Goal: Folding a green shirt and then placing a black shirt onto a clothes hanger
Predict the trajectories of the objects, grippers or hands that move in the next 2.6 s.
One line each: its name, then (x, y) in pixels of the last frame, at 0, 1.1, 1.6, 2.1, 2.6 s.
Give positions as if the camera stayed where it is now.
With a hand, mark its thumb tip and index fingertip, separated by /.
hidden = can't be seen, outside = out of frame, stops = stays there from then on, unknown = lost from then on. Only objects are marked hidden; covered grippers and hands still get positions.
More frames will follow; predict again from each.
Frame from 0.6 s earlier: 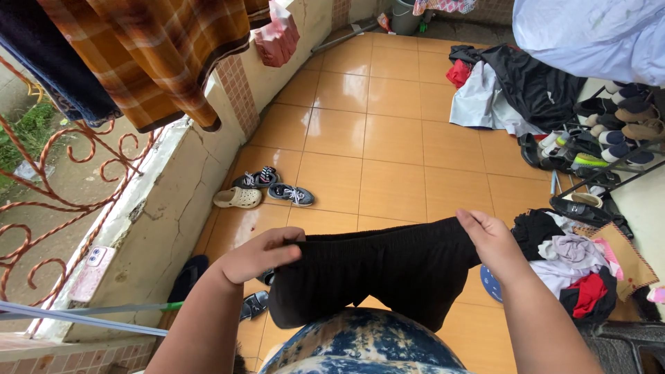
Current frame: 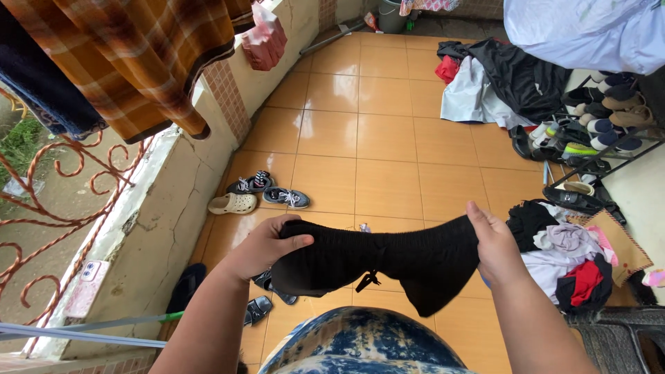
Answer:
black shorts: (379, 260) (369, 260) (311, 276) (367, 283) (399, 280)
left hand: (318, 240)/(311, 239) (298, 215)/(304, 216) (376, 267)/(371, 253) (387, 243)/(360, 250) (401, 232)/(380, 244)
right hand: (473, 205)/(460, 221) (448, 217)/(443, 202) (367, 269)/(359, 240) (376, 266)/(398, 263) (413, 274)/(443, 267)

